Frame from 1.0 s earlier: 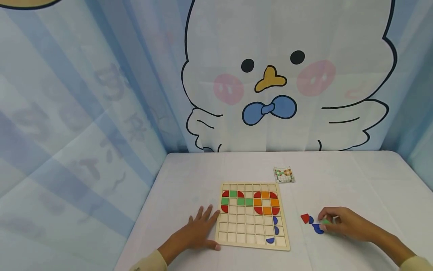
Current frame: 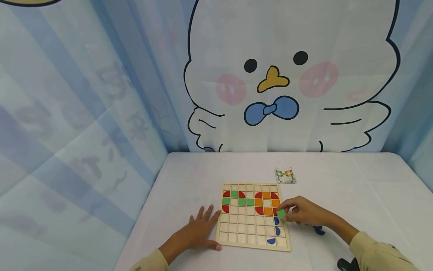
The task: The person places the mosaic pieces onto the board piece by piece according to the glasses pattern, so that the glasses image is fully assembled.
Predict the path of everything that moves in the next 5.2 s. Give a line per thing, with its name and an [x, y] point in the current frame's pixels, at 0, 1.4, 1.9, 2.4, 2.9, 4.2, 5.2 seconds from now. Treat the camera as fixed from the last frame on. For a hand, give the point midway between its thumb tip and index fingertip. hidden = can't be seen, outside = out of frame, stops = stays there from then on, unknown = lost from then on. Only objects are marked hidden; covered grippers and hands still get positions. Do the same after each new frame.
green square tile: [281, 215] [234, 209] stops
right hand: [279, 214] [235, 209] [235, 209] [239, 208] [286, 207] [305, 219] [300, 220]

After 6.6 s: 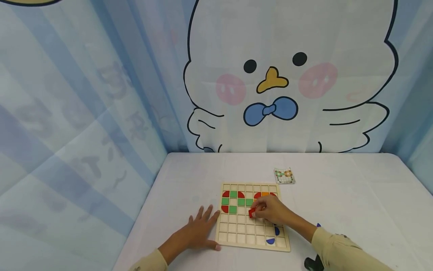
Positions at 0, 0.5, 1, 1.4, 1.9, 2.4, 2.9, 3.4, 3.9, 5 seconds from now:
red quarter-circle tile: [252, 212] [243, 212] stops
right hand: [254, 211] [245, 210] [242, 208] [242, 209] [240, 210] [241, 208] [268, 206] [302, 219] [313, 223] [320, 229]

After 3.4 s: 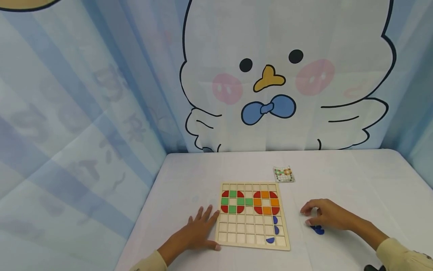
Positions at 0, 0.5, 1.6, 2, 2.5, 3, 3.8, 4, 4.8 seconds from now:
blue semicircle tile: [318, 227] [319, 226] [322, 228] [323, 227] [319, 219] [283, 212] [243, 216] [236, 217] [226, 217]
right hand: [302, 217] [313, 222] [320, 227] [322, 228] [314, 220] [280, 213] [243, 216] [236, 217] [226, 217]

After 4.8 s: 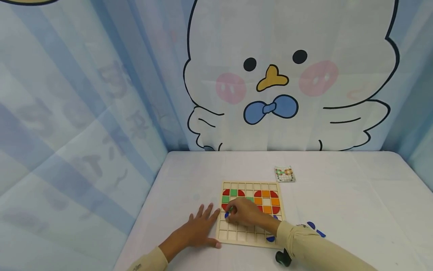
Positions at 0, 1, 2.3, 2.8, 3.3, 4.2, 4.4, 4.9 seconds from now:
blue semicircle tile: [321, 233] hidden [320, 233] [319, 233] [319, 230] [291, 220] [282, 221] [260, 222]
right hand: [227, 215] [231, 215] [317, 228] [317, 232] [317, 231] [288, 221] [280, 222] [260, 222]

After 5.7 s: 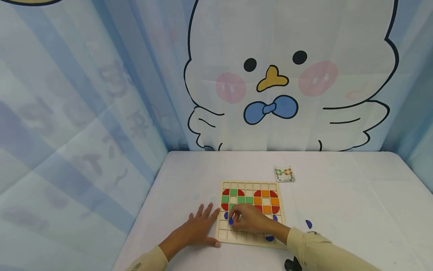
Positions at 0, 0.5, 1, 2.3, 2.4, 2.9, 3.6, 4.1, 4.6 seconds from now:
right hand: [232, 222] [225, 224] [225, 223] [245, 217] [254, 216] [292, 214] [306, 223] stops

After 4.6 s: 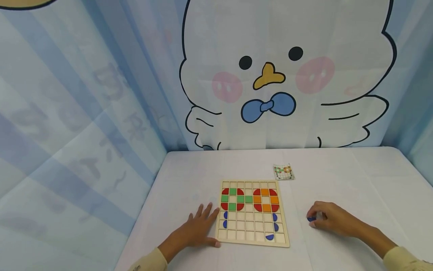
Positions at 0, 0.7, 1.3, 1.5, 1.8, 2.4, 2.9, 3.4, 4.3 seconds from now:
blue semicircle tile: [311, 219] [315, 220] [296, 219] [280, 221] [260, 223] [235, 230] [230, 233] [231, 232] hidden
right hand: [308, 220] [310, 222] [291, 220] [278, 222] [260, 224] [235, 231] [230, 234] [232, 232] unknown

